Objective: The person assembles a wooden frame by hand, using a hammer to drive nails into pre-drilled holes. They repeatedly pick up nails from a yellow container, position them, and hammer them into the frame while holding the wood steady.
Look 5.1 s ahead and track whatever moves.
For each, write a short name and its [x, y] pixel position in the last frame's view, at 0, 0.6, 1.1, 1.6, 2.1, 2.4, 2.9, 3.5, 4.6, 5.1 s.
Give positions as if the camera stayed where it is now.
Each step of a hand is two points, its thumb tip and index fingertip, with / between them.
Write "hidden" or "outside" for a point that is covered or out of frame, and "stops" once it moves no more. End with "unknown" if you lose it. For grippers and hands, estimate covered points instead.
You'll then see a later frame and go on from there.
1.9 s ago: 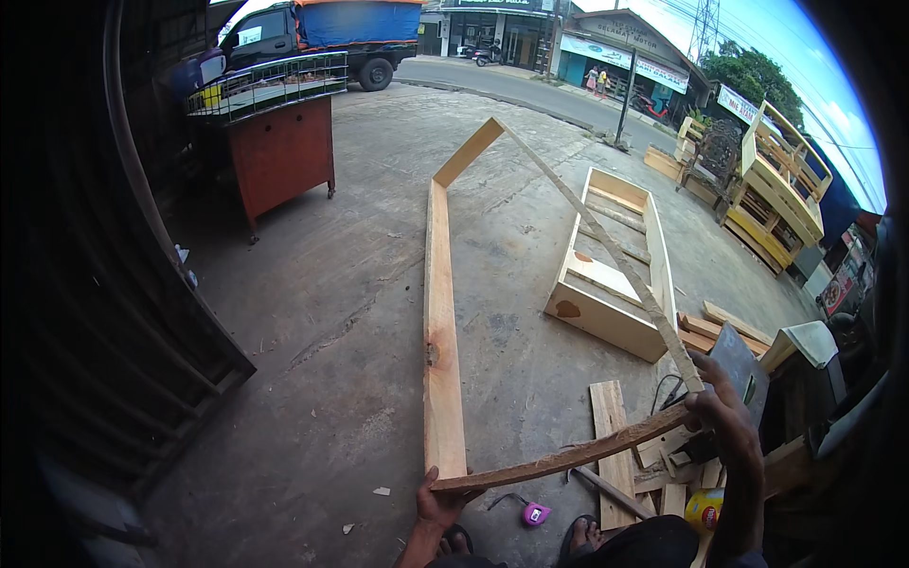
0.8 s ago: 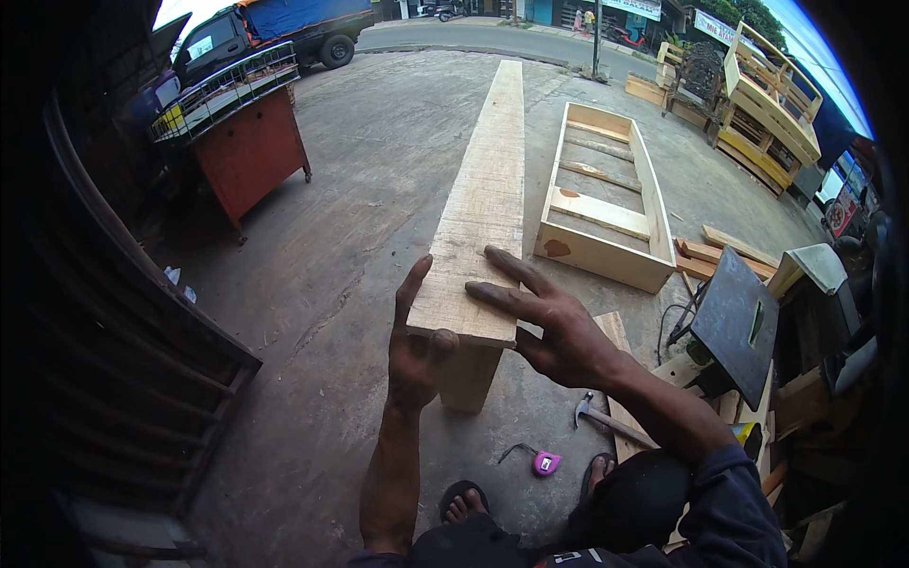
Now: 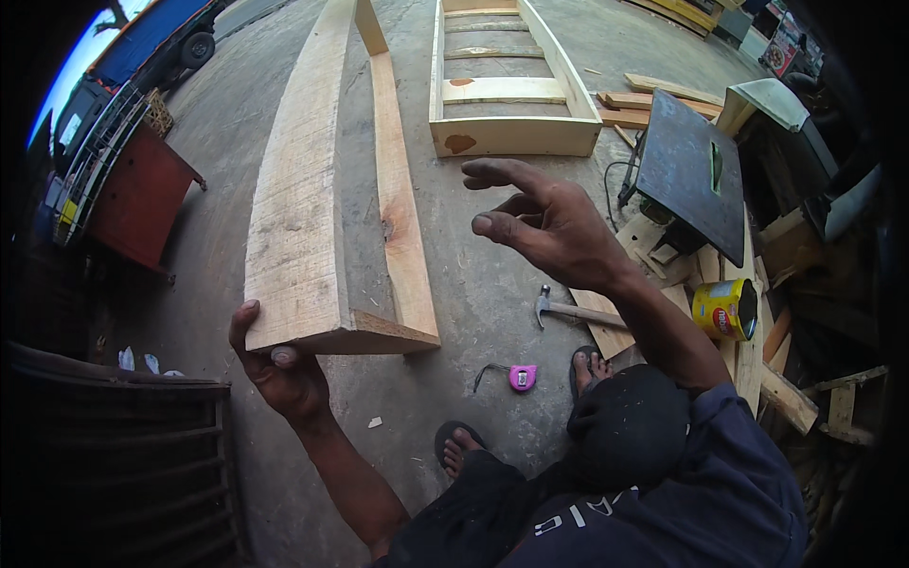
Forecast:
long open rectangular wooden frame: [320, 199] [357, 195] [365, 178] [351, 172] [361, 157] [356, 160] [345, 146] [285, 166] [278, 169] [274, 172]
claw hammer with wooden handle: [575, 311] [575, 311] [575, 311] [575, 311] [575, 311] [575, 311] [575, 311] hidden [493, 173] [435, 99]
left hand: [273, 359]/[249, 302] [227, 370]/[212, 316] [231, 375]/[215, 315] [236, 384]/[216, 327] [232, 373]/[213, 318] [229, 374]/[211, 320] [247, 368]/[228, 312] [444, 429]/[415, 401] [354, 281]/[350, 274] [356, 283]/[357, 278]
right hand: [483, 230]/[474, 169] [599, 347]/[601, 338] [735, 299]/[742, 296] [716, 303]/[711, 303] [706, 321]/[707, 322] [708, 315]/[705, 321] [743, 290]/[745, 294] [499, 385]/[476, 371] [575, 230]/[529, 188] [580, 223]/[511, 166]

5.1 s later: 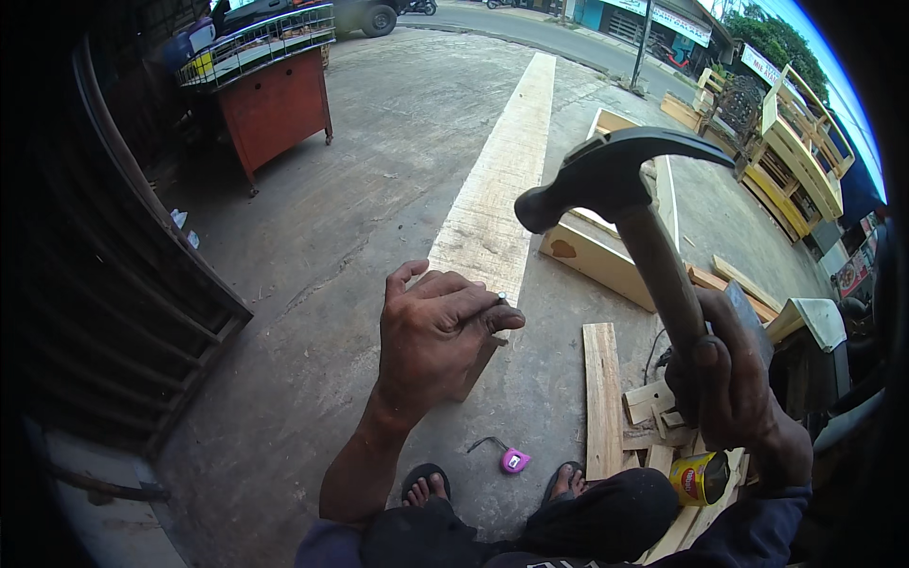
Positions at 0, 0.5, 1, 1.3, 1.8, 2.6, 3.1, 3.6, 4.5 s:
long open rectangular wooden frame: [500, 199] [496, 217] [490, 222] [484, 231] [497, 210] [497, 210] [499, 209] [508, 191] [555, 211]
claw hammer with wooden handle: [646, 241] [556, 260] [537, 261] [575, 260] [852, 179] [581, 324] [746, 233] [586, 374] [605, 459]
steel nail: [501, 301] [598, 328] stops
left hand: [505, 311]/[505, 309] [444, 281]/[427, 253] [433, 278]/[424, 251] [434, 279]/[428, 250] [434, 278]/[427, 252] [437, 279]/[430, 253] [435, 279]/[428, 253] [427, 302]/[419, 251] [498, 346]/[483, 294]
right hand: [692, 338]/[661, 298] [520, 334]/[540, 304] [513, 312]/[523, 301] [602, 323]/[600, 293] [837, 290]/[765, 276] [672, 376]/[675, 355] [638, 366]/[653, 327] [588, 408]/[596, 411] [694, 492]/[695, 492]

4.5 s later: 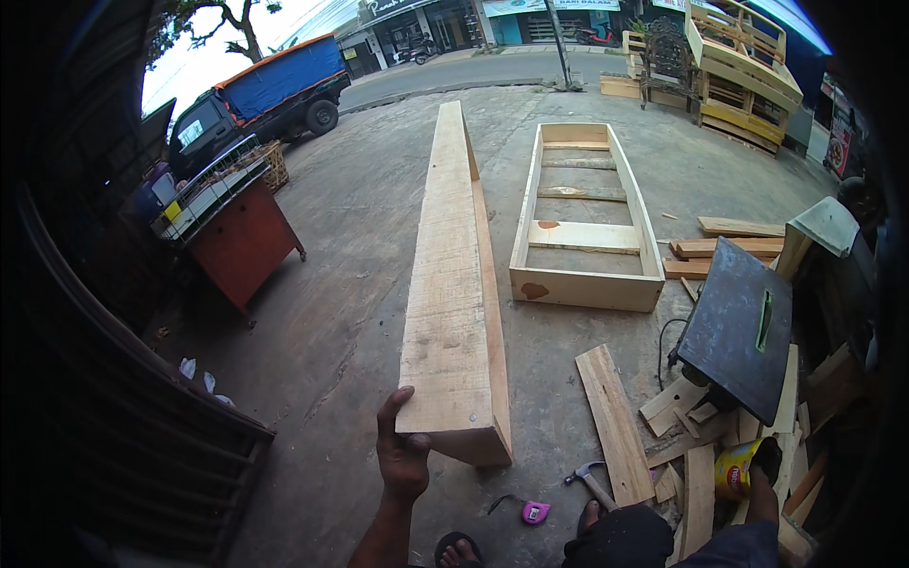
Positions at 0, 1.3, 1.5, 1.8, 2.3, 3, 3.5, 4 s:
long open rectangular wooden frame: [452, 284] [460, 301] stops
steel nail: hidden hidden hidden hidden hidden hidden [537, 487] [429, 376]
left hand: [427, 430]/[402, 388] [456, 498]/[454, 474] [391, 463]/[396, 447] [443, 475]/[445, 462] [446, 479]/[459, 467] [537, 474]/[560, 461] [523, 488]/[533, 481] [438, 385]/[444, 373]
right hand: [756, 465]/[758, 464] [709, 431]/[711, 417] [760, 469]/[763, 467] [743, 474]/[745, 473] [742, 475]/[744, 477] [585, 477]/[578, 474] [538, 493]/[532, 454] [601, 505]/[619, 488]

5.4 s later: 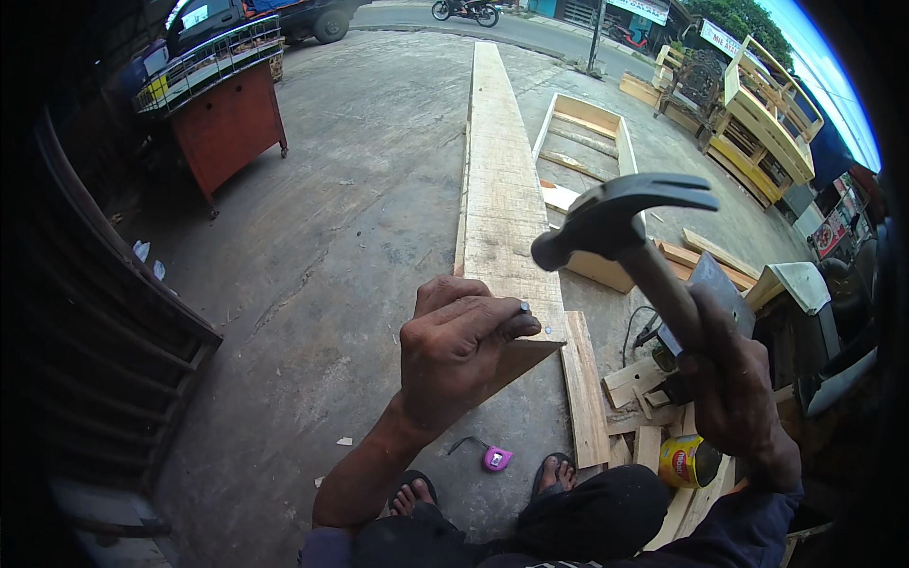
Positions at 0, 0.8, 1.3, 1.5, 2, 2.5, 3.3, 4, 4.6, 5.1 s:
long open rectangular wooden frame: [501, 199] [509, 203] [509, 204] [511, 201] [513, 203] [513, 201] [527, 225] [527, 225] [527, 225] [516, 205]
claw hammer with wooden handle: [650, 277] [843, 233] [641, 323] [771, 307] [822, 299] [779, 253] [688, 277] [691, 270] [690, 269] [664, 284]
steel nail: [524, 308] [527, 331] stops
steel nail: hidden hidden hidden hidden hidden hidden hidden hidden [430, 265] [518, 292]
left hand: [519, 325]/[520, 310] [504, 255]/[508, 241] [507, 260]/[508, 235] [512, 260]/[511, 237] [515, 260]/[517, 240] [517, 259]/[519, 237] [439, 234]/[487, 241] [442, 287]/[435, 282] [437, 279]/[441, 268] [517, 310]/[524, 307]
right hand: [685, 366]/[685, 289] [771, 346]/[755, 295] [711, 377]/[714, 336] [736, 358]/[739, 313] [714, 378]/[712, 324] [714, 351]/[713, 310] [664, 340]/[677, 319] [675, 307]/[674, 303] [682, 299]/[674, 291] [660, 360]/[668, 325]

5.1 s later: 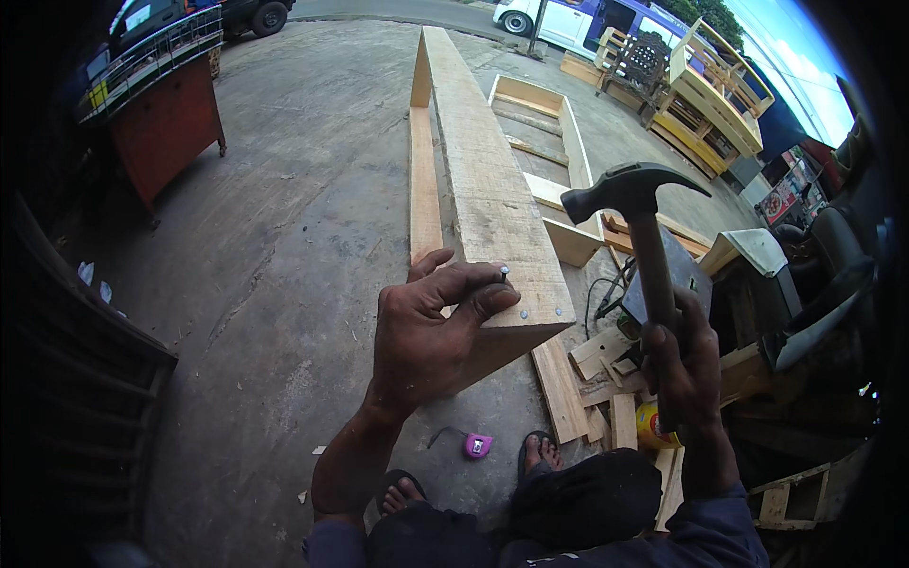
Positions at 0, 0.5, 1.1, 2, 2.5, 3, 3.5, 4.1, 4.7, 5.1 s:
long open rectangular wooden frame: [479, 185] [479, 175] [475, 182] [473, 181] [473, 175] [480, 175] [479, 179] [478, 181] [435, 193] [413, 217]
claw hammer with wooden handle: [648, 256] [634, 279] [625, 282] [817, 179] [621, 308] [599, 311] [781, 264] [568, 343] [608, 440] [604, 431]
steel nail: [504, 274] [507, 279] [505, 293] [501, 314] stops
left hand: [504, 293]/[510, 289] [495, 294]/[507, 292] [505, 305]/[514, 299] [489, 222]/[501, 199] [492, 226]/[503, 200] [495, 229]/[500, 204] [494, 229]/[499, 206] [484, 228]/[496, 212] [297, 270]/[326, 262] [214, 250]/[241, 234]
right hand: [648, 330]/[650, 295] [682, 356]/[678, 283] [676, 355]/[668, 281] [746, 315]/[745, 244] [685, 364]/[680, 312] [674, 361]/[677, 330] [670, 356]/[677, 315] [612, 400]/[619, 359] [594, 459]/[608, 445] [465, 373]/[457, 381]

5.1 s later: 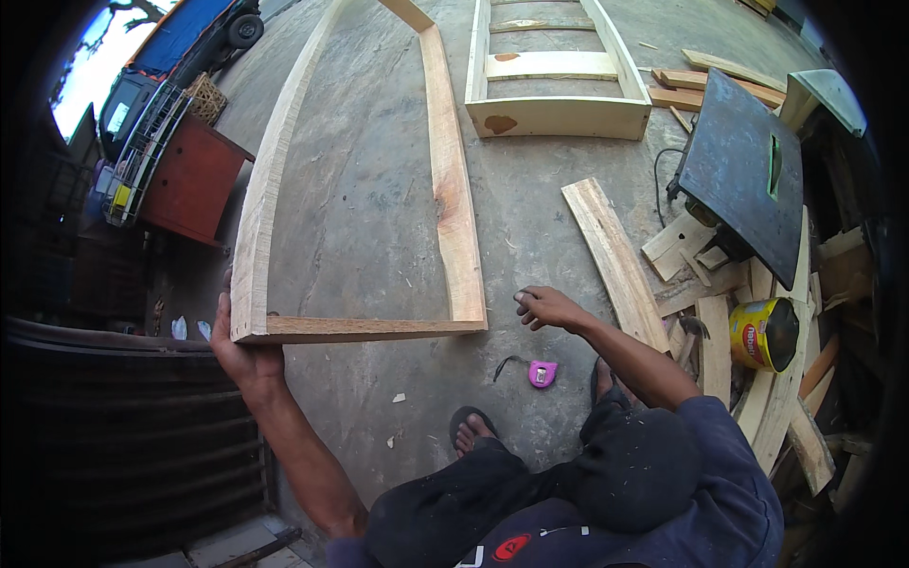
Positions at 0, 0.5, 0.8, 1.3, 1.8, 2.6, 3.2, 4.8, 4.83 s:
long open rectangular wooden frame: [355, 185] [348, 206] [332, 199] [321, 212] [318, 217] [397, 184] stops
short wooden plank: [618, 263] [618, 263] [618, 263] [618, 263] [618, 263] [545, 236] [490, 219] stops
left hand: [217, 296]/[233, 272] [228, 305]/[239, 296] [222, 289]/[237, 266] [229, 301]/[248, 267] [225, 310]/[243, 273] [343, 292]/[361, 253] [362, 192]/[397, 173] [334, 178]/[403, 170] [335, 178]/[403, 171]
right hand: [519, 297]/[519, 304] [497, 306]/[494, 306] [490, 321]/[487, 323] [528, 328]/[524, 329] [573, 299]/[578, 284] [502, 259]/[510, 183] [483, 315]/[466, 262] [560, 236]/[531, 228] [596, 228]/[549, 216]

